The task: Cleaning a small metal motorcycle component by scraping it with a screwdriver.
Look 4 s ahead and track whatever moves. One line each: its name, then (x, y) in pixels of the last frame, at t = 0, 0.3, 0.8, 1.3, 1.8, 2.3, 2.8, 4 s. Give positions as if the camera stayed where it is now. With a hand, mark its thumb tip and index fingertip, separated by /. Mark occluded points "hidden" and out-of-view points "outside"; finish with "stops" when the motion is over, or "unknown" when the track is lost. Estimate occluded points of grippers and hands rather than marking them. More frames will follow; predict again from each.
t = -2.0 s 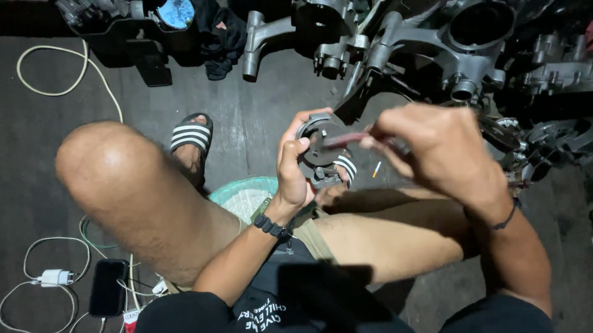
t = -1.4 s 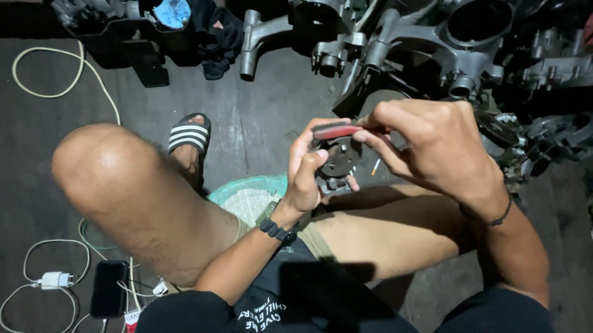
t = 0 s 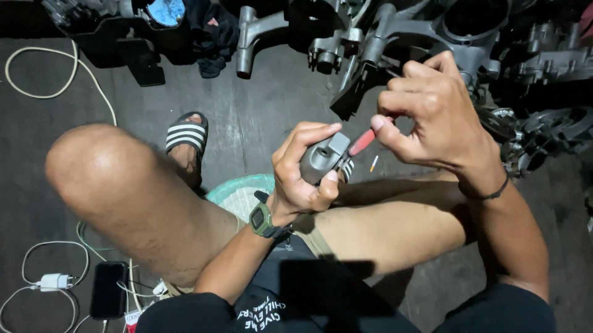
small round gray metal component: (324, 158) (327, 160) (329, 162) (327, 162) (324, 166) (314, 151) (312, 141) (304, 135)
red-handled brush tool: (369, 136) (370, 139) (372, 138) (362, 149) (358, 161) (350, 133) (338, 121) (340, 131)
left hand: (337, 175)/(335, 129) (337, 177)/(338, 132) (339, 178)/(339, 133) (337, 178)/(338, 134) (335, 183)/(338, 137) (308, 163)/(317, 121) (293, 136)/(314, 105) (281, 126)/(304, 96)
right hand: (376, 117)/(394, 119) (381, 115)/(404, 121) (383, 113)/(403, 117) (373, 128)/(388, 129) (365, 139)/(382, 145) (362, 123)/(381, 134) (347, 129)/(355, 136) (349, 139)/(359, 152)

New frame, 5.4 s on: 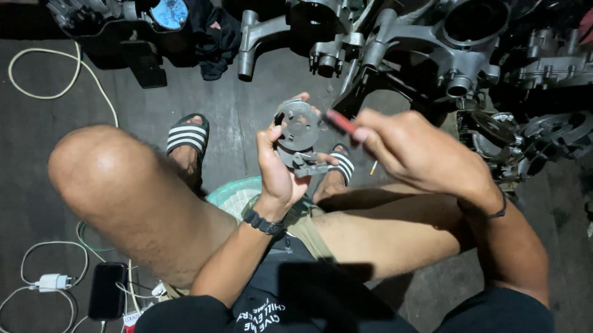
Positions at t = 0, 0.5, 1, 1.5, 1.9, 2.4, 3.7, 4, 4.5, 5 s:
small round gray metal component: (299, 134) (312, 136) (311, 144) (315, 154) (320, 157) stops
red-handled brush tool: (347, 125) (344, 124) (370, 114) (362, 135) (353, 150) (360, 142) (353, 161) (362, 152) stops
left hand: (276, 124)/(303, 94) (292, 131)/(314, 97) (294, 120)/(333, 113) (304, 126)/(349, 133) (308, 128)/(354, 136) (308, 127)/(351, 137) (314, 128)/(351, 144) (312, 130)/(350, 142) (314, 127)/(350, 139) (311, 129)/(352, 145)
right hand: (360, 134)/(362, 142) (356, 124)/(366, 118) (380, 103)/(387, 99) (368, 127)/(381, 122) (354, 136)/(371, 137) (360, 127)/(377, 128) (361, 148)/(362, 141) (362, 145)/(378, 133) (361, 140)/(379, 130) (360, 141)/(376, 129)

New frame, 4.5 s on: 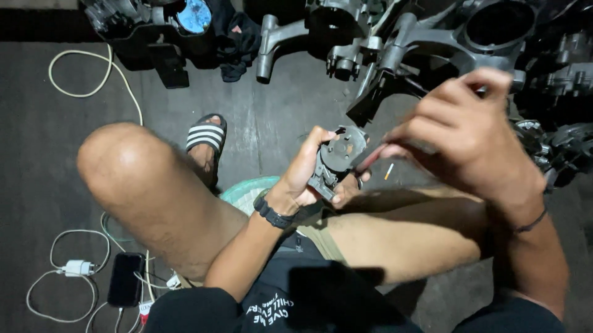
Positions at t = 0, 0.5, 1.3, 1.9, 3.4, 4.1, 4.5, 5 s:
red-handled brush tool: (376, 154) (375, 154) (382, 146) (377, 149) (373, 154) (370, 161) (375, 144) (363, 157)
left hand: (331, 131)/(367, 145) (328, 134)/(368, 151) (331, 131)/(365, 149) (332, 130)/(377, 149) (331, 134)/(357, 156) (335, 128)/(363, 127) stops
right hand: (377, 146)/(395, 136) (376, 147)/(392, 136) (387, 135)/(404, 127) (381, 133)/(397, 130) (370, 150)/(401, 143) (369, 159)/(394, 149) (373, 145)/(397, 131) (359, 156)/(381, 140)

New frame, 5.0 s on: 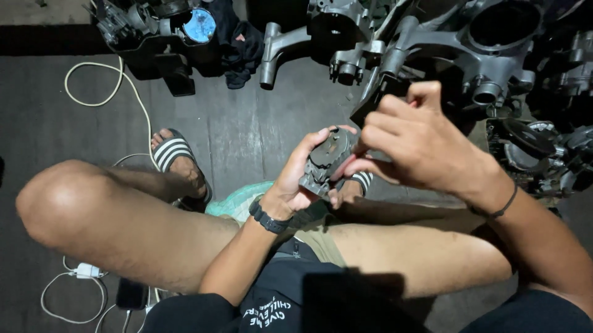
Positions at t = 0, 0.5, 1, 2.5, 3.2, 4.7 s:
red-handled brush tool: (347, 163) (351, 159) (369, 130) (362, 139) (349, 161) (368, 128)
right hand: (342, 162)/(366, 145) (348, 157)/(376, 146) (363, 133)/(398, 121) (362, 133)/(389, 128) (350, 155)/(377, 147) (365, 126)/(395, 118)

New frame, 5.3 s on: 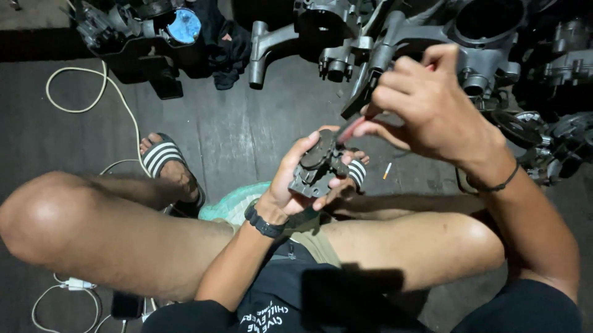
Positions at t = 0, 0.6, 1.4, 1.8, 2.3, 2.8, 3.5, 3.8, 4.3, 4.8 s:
small round gray metal component: (320, 162) (320, 161) (321, 157) (321, 157) (319, 159) (311, 153) (308, 148) (309, 145) (311, 148) (304, 148)
red-handled brush tool: (357, 124) (361, 113) (352, 129) (343, 150) (351, 150) (346, 135) (322, 144) (326, 126) (324, 128) (316, 141)
left hand: (315, 132)/(345, 126) (313, 132)/(335, 125) (311, 131)/(339, 123) (311, 133)/(339, 126) (304, 137)/(326, 122) (287, 130)/(312, 113) (281, 132)/(298, 113) (281, 133)/(294, 113) (281, 141)/(293, 107) (281, 149)/(288, 118)
right hand: (352, 122)/(380, 112) (355, 112)/(389, 103) (349, 129)/(379, 119) (343, 145)/(370, 135) (346, 143)/(386, 137) (360, 124)/(359, 114) (339, 145)/(345, 140) (345, 132)/(346, 125) (339, 136)/(343, 130) (332, 145)/(335, 146)

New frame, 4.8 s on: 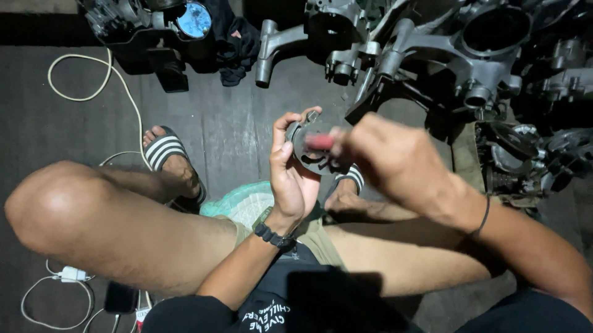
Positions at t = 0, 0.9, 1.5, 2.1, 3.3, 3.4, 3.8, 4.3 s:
small round gray metal component: (313, 148) (309, 148) (306, 142) (304, 143) (291, 140) (294, 141) (294, 141) (298, 143)
red-handled brush tool: (327, 142) (322, 143) (328, 126) (313, 156) (311, 141) (320, 129) (321, 129) (323, 124)
left hand: (290, 148)/(298, 117) (285, 139)/(295, 124) (280, 136)/(287, 118) (279, 137)/(289, 121) (257, 129)/(272, 113) (259, 132)/(271, 118) (257, 131)/(273, 117) (263, 130)/(276, 117)
right hand: (343, 146)/(346, 147) (346, 150)/(341, 147) (344, 133)/(355, 131) (328, 203)/(326, 151) (337, 178)/(331, 141) (341, 135)/(341, 126) (341, 139)/(341, 127) (342, 136)/(351, 130)

